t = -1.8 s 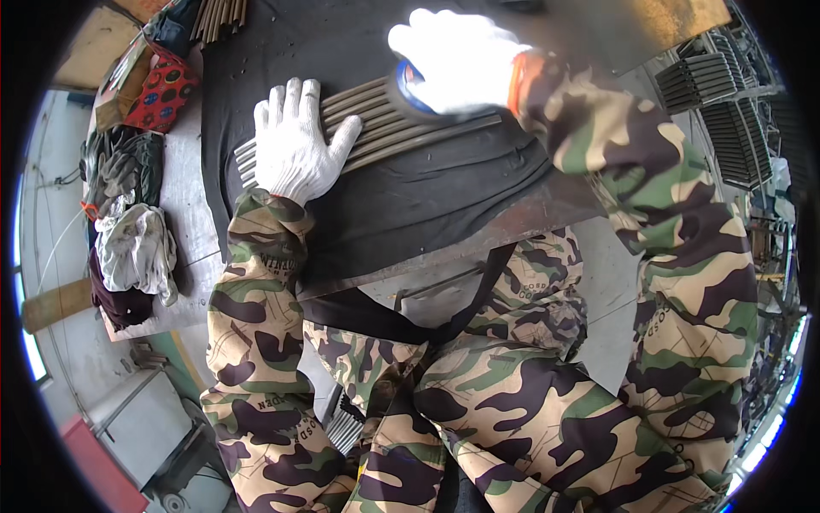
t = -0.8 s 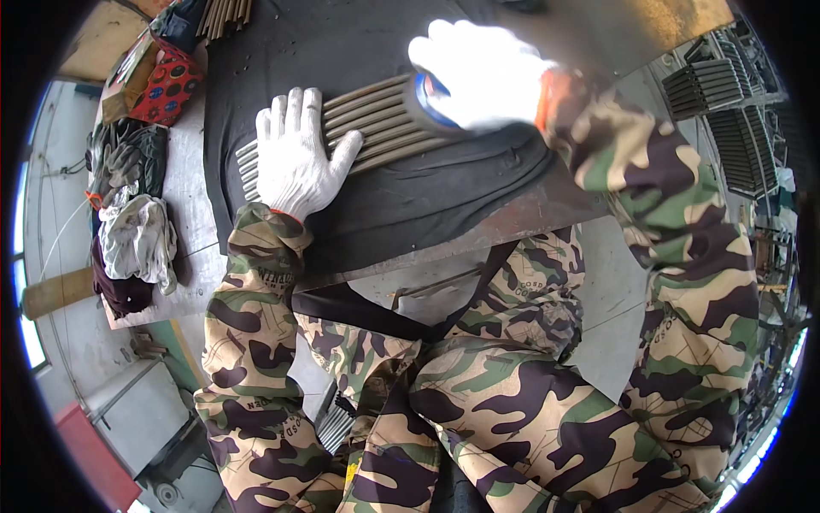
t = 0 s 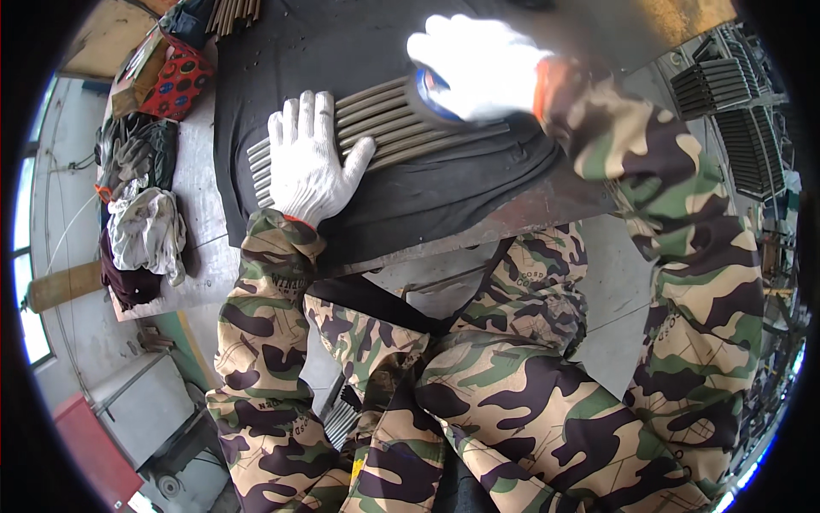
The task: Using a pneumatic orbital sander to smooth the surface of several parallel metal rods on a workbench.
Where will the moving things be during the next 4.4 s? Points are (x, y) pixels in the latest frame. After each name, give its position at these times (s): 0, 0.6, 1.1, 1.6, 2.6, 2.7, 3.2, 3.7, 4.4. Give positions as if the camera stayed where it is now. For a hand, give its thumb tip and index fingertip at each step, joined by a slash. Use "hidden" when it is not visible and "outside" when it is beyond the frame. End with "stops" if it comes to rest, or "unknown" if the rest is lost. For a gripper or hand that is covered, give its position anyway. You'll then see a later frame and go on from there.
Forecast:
blue pneumatic orbital sander: (443, 90) (421, 103) (415, 118) (412, 109) (461, 75) (465, 83) (472, 84) (464, 80) (473, 94)
left hand: (363, 142)/(322, 97) (361, 128)/(329, 89) (358, 127)/(329, 92) (356, 110)/(326, 81) (366, 122)/(333, 86) (365, 130)/(331, 93) (362, 119)/(329, 86) (384, 123)/(351, 80) (373, 96)/(342, 70)
right hand: (432, 72)/(423, 50) (409, 94)/(397, 65) (402, 102)/(395, 76) (401, 96)/(394, 71) (445, 60)/(442, 35) (454, 70)/(451, 45) (463, 72)/(458, 47) (451, 65)/(448, 40) (472, 85)/(460, 55)

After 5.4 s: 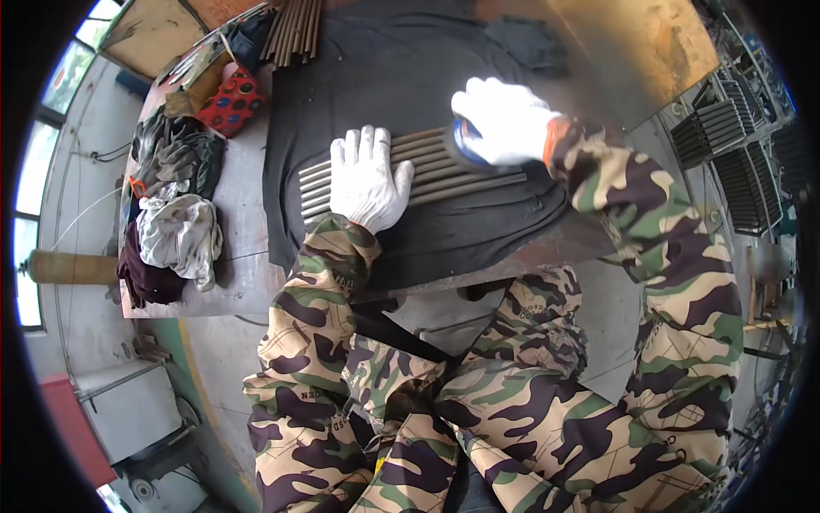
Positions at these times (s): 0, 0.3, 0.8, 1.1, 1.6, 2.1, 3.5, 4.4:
blue pneumatic orbital sander: (477, 139) (463, 135) (447, 130) (447, 124) (465, 124) (465, 121) (483, 149) (445, 136)
left hand: (406, 162)/(383, 128) (408, 163)/(389, 127) (405, 157)/(383, 122) (407, 152)/(386, 118) (403, 148)/(381, 114) (402, 149)/(379, 114) (391, 147)/(369, 115) (391, 143)/(364, 116)
right hand: (468, 125)/(464, 109) (450, 123)/(446, 105) (435, 114)/(430, 97) (437, 112)/(430, 93) (452, 111)/(447, 91) (455, 108)/(458, 89) (475, 134)/(468, 110) (435, 128)/(430, 107)

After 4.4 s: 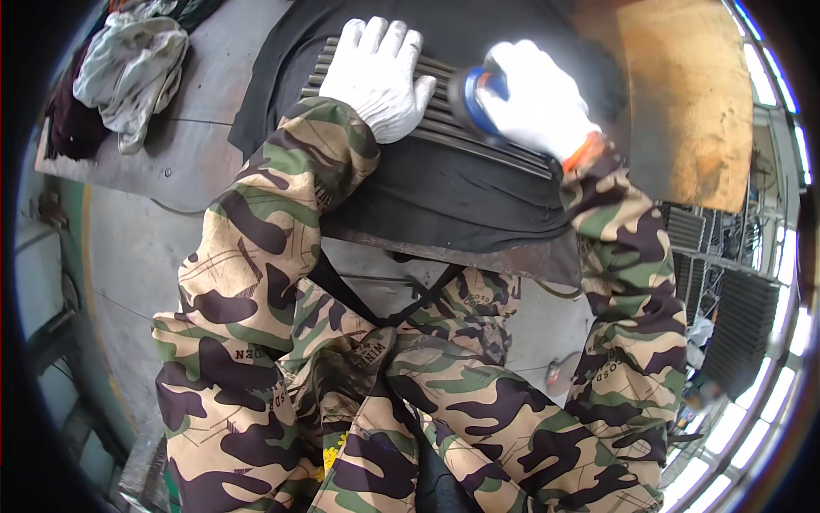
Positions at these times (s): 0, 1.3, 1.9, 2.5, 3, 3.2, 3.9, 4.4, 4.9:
blue pneumatic orbital sander: (488, 100) (484, 100) (489, 106) (474, 100) (483, 115) (476, 117) (474, 92) (479, 81) (512, 105)
left hand: (426, 74)/(416, 33) (426, 72)/(417, 34) (425, 92)/(419, 47) (414, 83)/(411, 43) (428, 79)/(423, 43) (410, 67)/(404, 32) (403, 87)/(403, 46) (393, 92)/(382, 43) (399, 84)/(390, 38)
right hand: (486, 87)/(491, 65) (479, 83)/(487, 61) (488, 85)/(495, 65) (474, 81)/(474, 57) (482, 92)/(493, 78) (480, 92)/(492, 76) (470, 75)/(477, 52) (478, 60)/(485, 45) (510, 83)/(520, 69)

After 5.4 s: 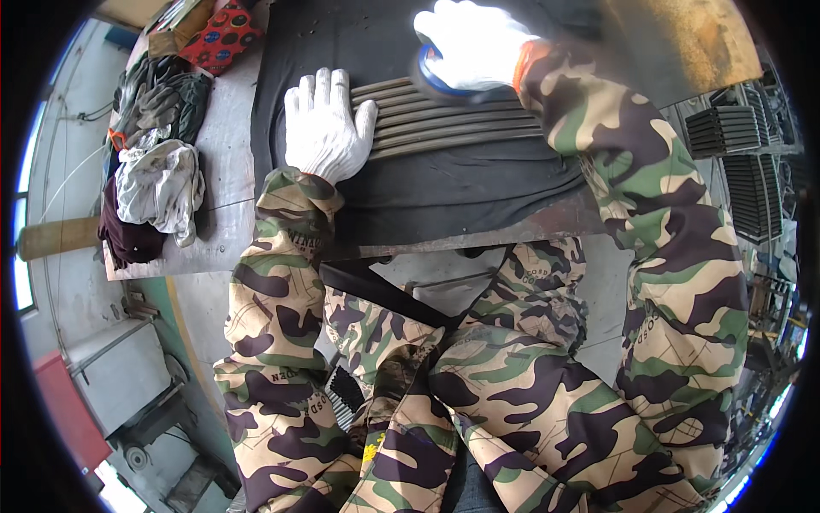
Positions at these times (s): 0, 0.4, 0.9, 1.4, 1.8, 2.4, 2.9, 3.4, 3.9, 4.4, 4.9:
blue pneumatic orbital sander: (446, 71) (451, 70) (460, 63) (443, 87) (440, 64) (463, 66) (490, 83) (503, 95) (508, 92) (512, 95) hidden
row of parallel metal rods: (420, 115) (416, 117) (421, 115) (417, 117) (416, 117) (416, 113) (421, 113) (419, 111) (423, 108) (427, 103) (380, 112)
left hand: (369, 103)/(340, 72) (368, 103)/(339, 75) (368, 105)/(341, 72) (365, 99)/(338, 68) (372, 102)/(346, 72) (364, 100)/(339, 70) (361, 101)/(337, 71) (358, 97)/(335, 68) (354, 94)/(333, 66) (349, 108)/(330, 75) (316, 101)/(308, 83)
right hand: (433, 50)/(426, 33) (440, 51)/(441, 33) (444, 43)/(448, 26) (432, 63)/(431, 45) (427, 44)/(428, 27) (452, 43)/(455, 27) (484, 60)/(487, 43) (502, 74)/(501, 57) (505, 79)/(506, 61) (500, 80)/(492, 62) (346, 127)/(349, 116)

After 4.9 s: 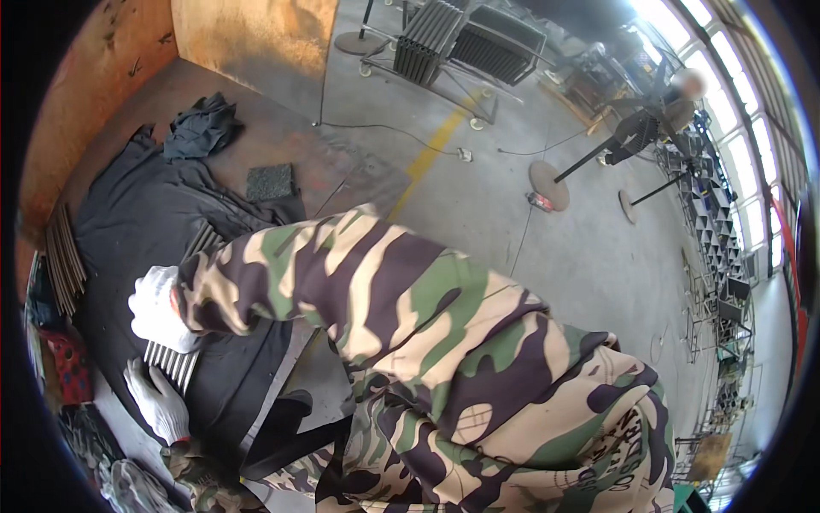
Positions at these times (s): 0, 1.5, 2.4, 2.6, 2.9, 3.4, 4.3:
row of parallel metal rods: (183, 336) (182, 341) (189, 348) (194, 352) (191, 346) (190, 350) (192, 354)
left hand: (147, 370)/(134, 361) (151, 358)/(128, 349) (165, 365)/(138, 358) (174, 370)/(143, 362) (163, 361)/(136, 353) stops
right hand: (167, 378)/(163, 368) (156, 337)/(142, 322) (143, 331)/(135, 318) (144, 330)/(136, 317) (146, 331)/(136, 317) (149, 335)/(140, 322) (152, 339)/(142, 326)

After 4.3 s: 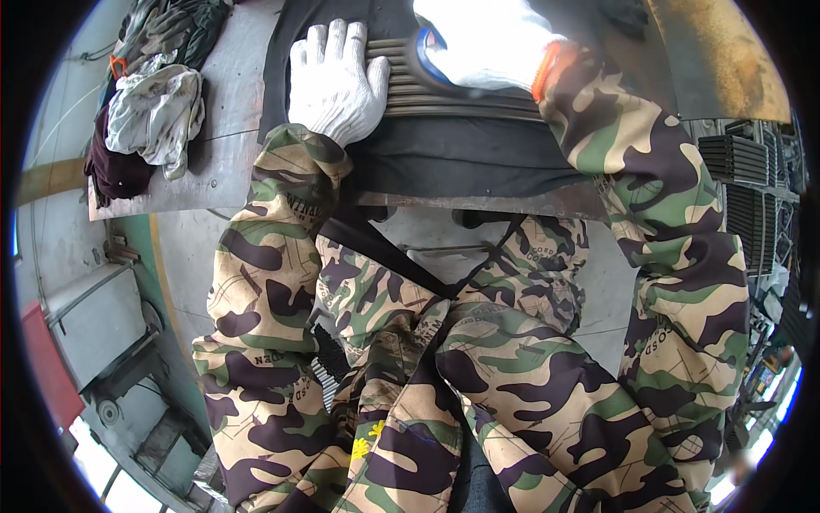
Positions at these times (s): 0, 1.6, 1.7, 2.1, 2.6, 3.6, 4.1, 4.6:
blue pneumatic orbital sander: (443, 58) (463, 67) (465, 70) (510, 62) (553, 77) (548, 83) (533, 82) (465, 67)
row of parallel metal rods: (423, 86) (426, 72) (427, 73) (447, 75) (463, 72) (474, 82) (465, 92) hidden
left hand: (380, 58)/(360, 26) (376, 45)/(362, 16) (375, 45)/(361, 16) (378, 51)/(366, 22) (363, 44)/(350, 16) (384, 60)/(368, 26) (386, 74)/(369, 33) unknown
right hand: (434, 33)/(437, 15) (460, 45)/(466, 22) (462, 52)/(467, 29) (505, 39)/(513, 23) (544, 60)/(541, 38) (544, 65)/(544, 45) (530, 66)/(529, 45) (455, 43)/(456, 24)

